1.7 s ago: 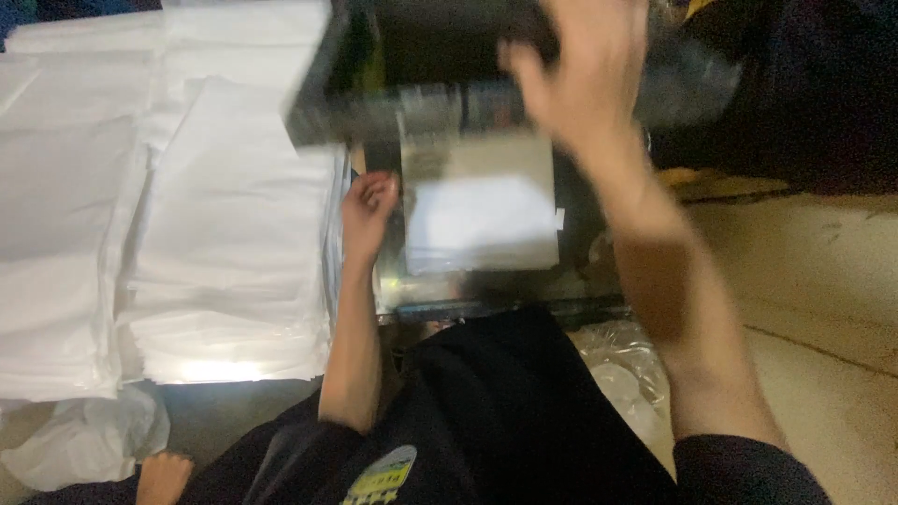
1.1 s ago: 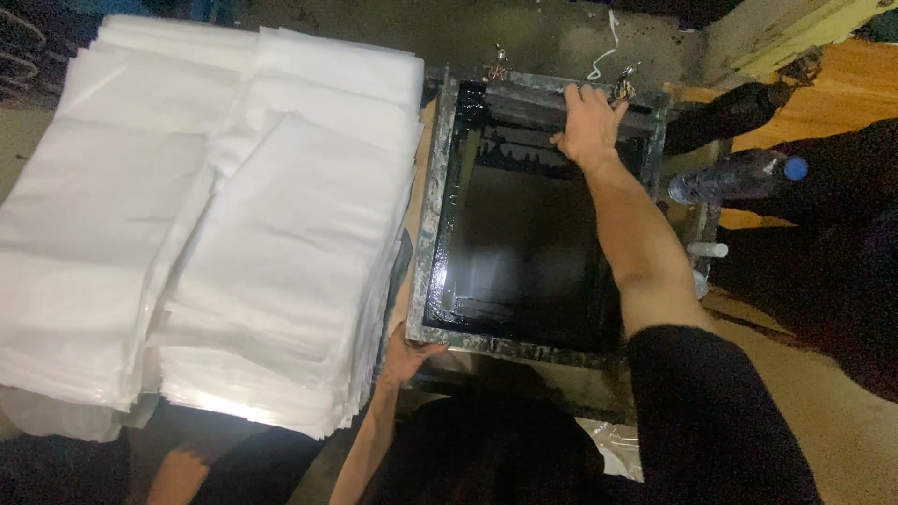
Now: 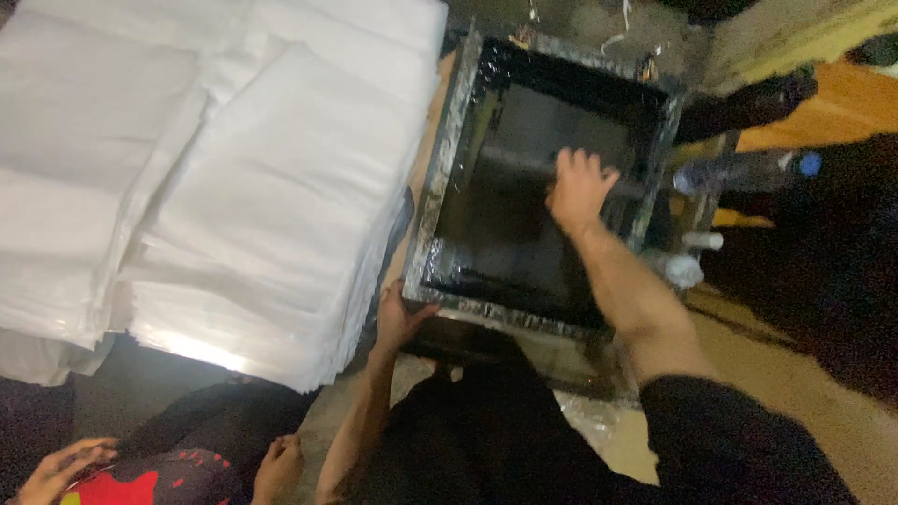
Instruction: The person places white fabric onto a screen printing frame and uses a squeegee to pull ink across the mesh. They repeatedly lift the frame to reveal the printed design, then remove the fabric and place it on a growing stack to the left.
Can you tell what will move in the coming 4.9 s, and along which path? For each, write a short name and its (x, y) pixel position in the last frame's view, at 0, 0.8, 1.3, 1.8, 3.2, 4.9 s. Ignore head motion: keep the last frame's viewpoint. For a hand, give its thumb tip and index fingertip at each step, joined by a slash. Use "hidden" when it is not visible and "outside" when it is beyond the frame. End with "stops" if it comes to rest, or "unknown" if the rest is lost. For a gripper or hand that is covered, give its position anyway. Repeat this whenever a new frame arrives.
hinged screen printing frame: (544, 185) (637, 198) (636, 157) hidden (578, 151) hidden
long black squeegee: (564, 171) (699, 190) (723, 129) hidden (586, 225) hidden
thin white sheet: hidden (526, 278) (502, 254) (305, 225) (52, 429) hidden
thin white sheet: hidden hidden hidden (508, 289) (508, 289) (348, 171)
left hand: (441, 305)/(408, 286) (463, 255)/(447, 236) (414, 259)/(419, 251) (260, 213)/(243, 171) (422, 242)/(417, 241) (234, 164)/(228, 134)
right hand: (552, 195)/(564, 156) (676, 206)/(733, 179) (711, 170)/(785, 125) unknown

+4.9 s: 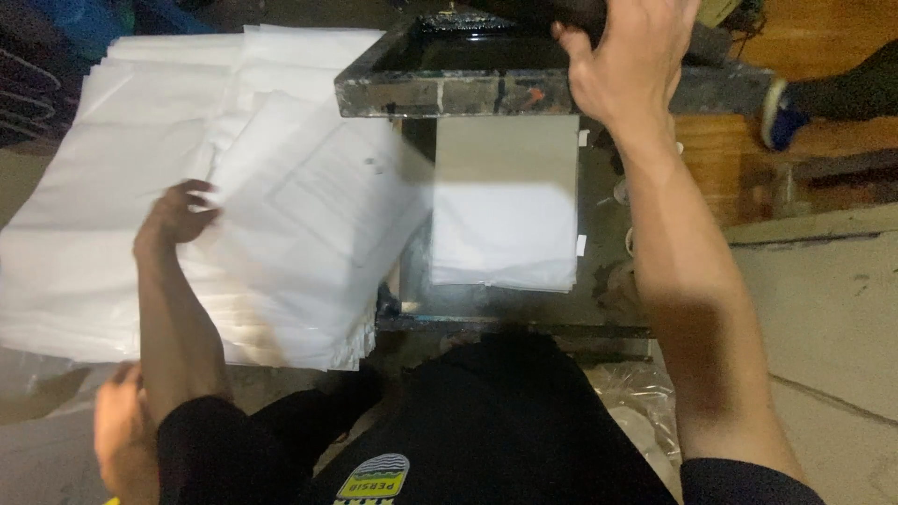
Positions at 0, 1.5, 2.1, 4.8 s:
hinged screen printing frame: hidden (493, 133) (496, 169) hidden
long black squeegee: hidden (515, 210) (510, 112) hidden
thin white sheet: (320, 196) (80, 419) hidden hidden
left hand: (222, 213)/(214, 189) (431, 264)/(406, 252) (426, 291)/(399, 291) (423, 239)/(412, 249)

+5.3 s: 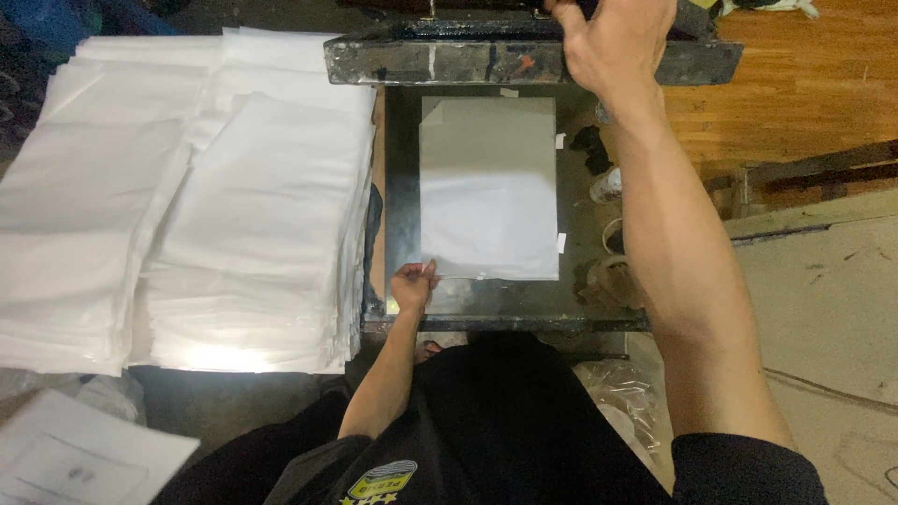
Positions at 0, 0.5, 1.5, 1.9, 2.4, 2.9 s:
hinged screen printing frame: hidden (529, 58) (499, 160) (490, 147) (521, 60) (530, 42)
long black squeegee: hidden hidden (505, 133) (501, 184) (582, 3) outside
thin white sheet: (488, 189) (489, 191) hidden hidden (451, 199) (442, 207)
left hand: (432, 261)/(425, 269) (439, 261)/(421, 249) (435, 281)/(399, 277) (425, 271)/(397, 271) (427, 236)/(394, 221) (414, 268)/(398, 267)

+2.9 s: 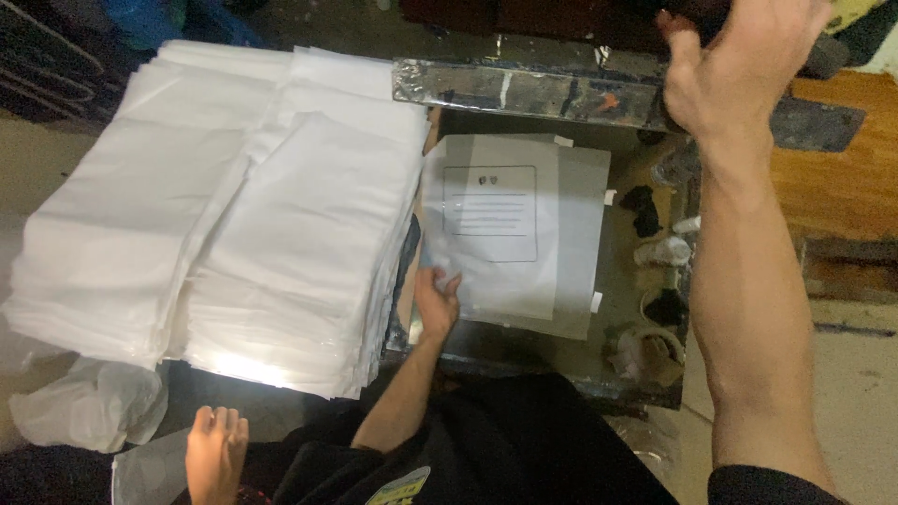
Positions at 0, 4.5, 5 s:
left hand: (455, 280)/(440, 277) (284, 244)/(233, 250) (255, 219)/(186, 230)

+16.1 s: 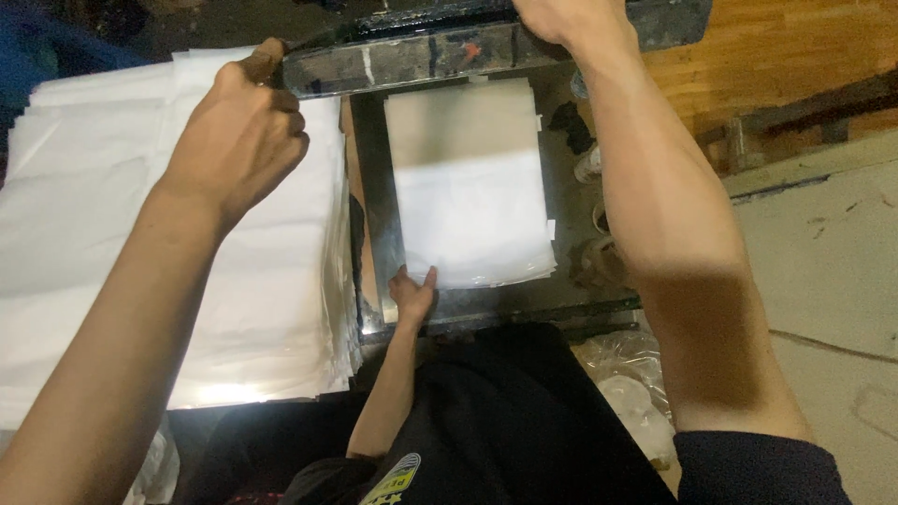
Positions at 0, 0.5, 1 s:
bundle of white sheets: (470, 185) (459, 176) (477, 240)
left hand: (281, 89)/(282, 81) (292, 142)/(276, 154) (415, 221)/(396, 215)

